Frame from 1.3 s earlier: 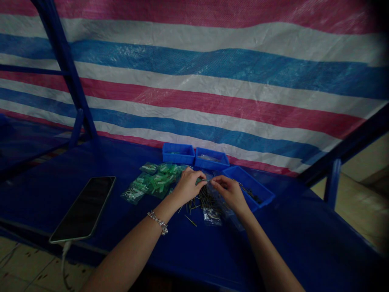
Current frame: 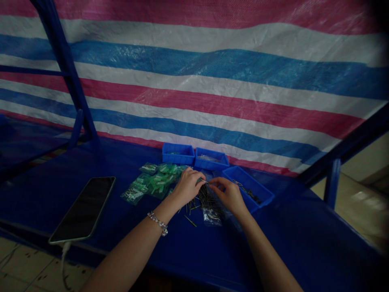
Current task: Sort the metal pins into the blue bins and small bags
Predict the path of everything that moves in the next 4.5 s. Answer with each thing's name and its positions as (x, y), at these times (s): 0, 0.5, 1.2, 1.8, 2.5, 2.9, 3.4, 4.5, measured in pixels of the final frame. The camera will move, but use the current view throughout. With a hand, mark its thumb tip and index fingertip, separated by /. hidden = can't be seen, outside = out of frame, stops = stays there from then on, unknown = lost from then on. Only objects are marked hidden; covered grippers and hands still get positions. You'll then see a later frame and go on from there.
left hand: (205, 183)/(206, 182) (144, 165)/(130, 158) (174, 173)/(169, 164) (206, 183)/(206, 179) stops

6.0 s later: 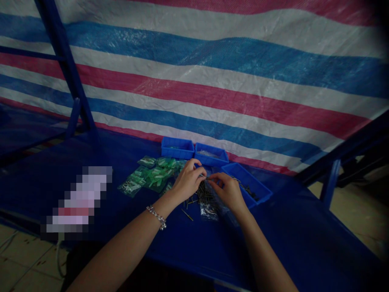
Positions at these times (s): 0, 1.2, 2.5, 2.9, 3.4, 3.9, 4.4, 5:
small clear plastic bag: (205, 178) (241, 177) (237, 180) (236, 180) (236, 180) (204, 176) (204, 179) (204, 179)
left hand: (204, 177)/(205, 177) (128, 159)/(123, 157) (128, 160)/(132, 158) (130, 161)/(131, 160) (129, 161)/(129, 160) (201, 177)/(202, 172) (202, 183)/(204, 178) (203, 182)/(203, 177)
right hand: (210, 182)/(208, 180) (248, 170)/(248, 169) (242, 173)/(241, 172) (240, 172)/(239, 172) (239, 173)/(238, 172) (208, 180)/(206, 179) (205, 184)/(205, 183) (204, 185)/(205, 184)

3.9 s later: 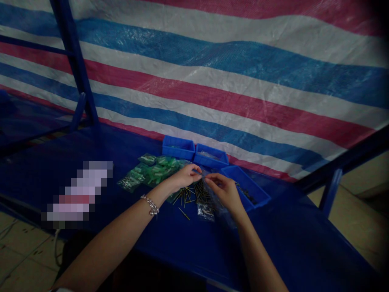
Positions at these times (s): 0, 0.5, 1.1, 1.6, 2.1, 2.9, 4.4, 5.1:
left hand: (201, 177)/(202, 173) (201, 183)/(203, 178) (202, 182)/(202, 177) (203, 182)/(205, 177) (207, 179)/(204, 188) (206, 179)/(206, 183) (223, 197)/(222, 196) (245, 248)/(240, 238)
right hand: (207, 180)/(205, 179) (204, 184)/(204, 184) (203, 185)/(203, 185) (206, 183)/(207, 183) (206, 184)/(207, 184) (206, 183)/(207, 181) (218, 178)/(218, 177) (214, 178)/(214, 179)

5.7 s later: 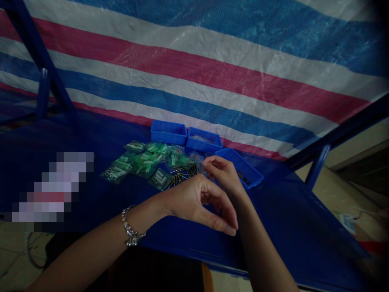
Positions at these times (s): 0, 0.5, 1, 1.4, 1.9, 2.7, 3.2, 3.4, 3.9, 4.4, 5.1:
left hand: (238, 241)/(237, 233) (239, 238)/(240, 232) (235, 234)/(243, 234) (224, 192)/(223, 187) (222, 187)/(223, 181) (222, 179)/(222, 160) (225, 186)/(224, 170) (226, 188)/(225, 173) (224, 188)/(220, 181) (218, 193)/(213, 200) (219, 194)/(210, 202)
right hand: (203, 164)/(204, 165) (202, 164)/(204, 166) (202, 164)/(203, 166) (230, 192)/(227, 179) (228, 187)/(229, 184) (222, 181)/(225, 177) (221, 187)/(223, 184) (222, 190)/(225, 187) (222, 193)/(223, 189) (220, 195)/(222, 191) (219, 196)/(222, 190)

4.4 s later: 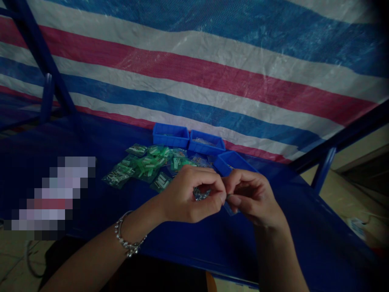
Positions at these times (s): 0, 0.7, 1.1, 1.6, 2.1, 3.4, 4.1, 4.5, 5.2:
left hand: (225, 199)/(220, 207) (226, 200)/(217, 209) (225, 196)/(218, 204) (223, 191)/(218, 199) (226, 193)/(214, 201) (230, 204)/(220, 213) (230, 207)/(221, 215) (229, 207)/(221, 216) (227, 209)/(218, 218)

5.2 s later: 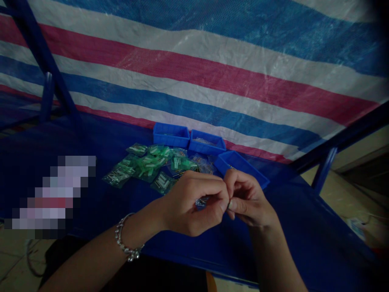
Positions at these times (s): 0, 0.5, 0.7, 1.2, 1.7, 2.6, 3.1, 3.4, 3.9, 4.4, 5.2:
right hand: (228, 205)/(227, 199) (227, 209)/(229, 200) (226, 209)/(229, 201) (226, 211)/(230, 201) stops

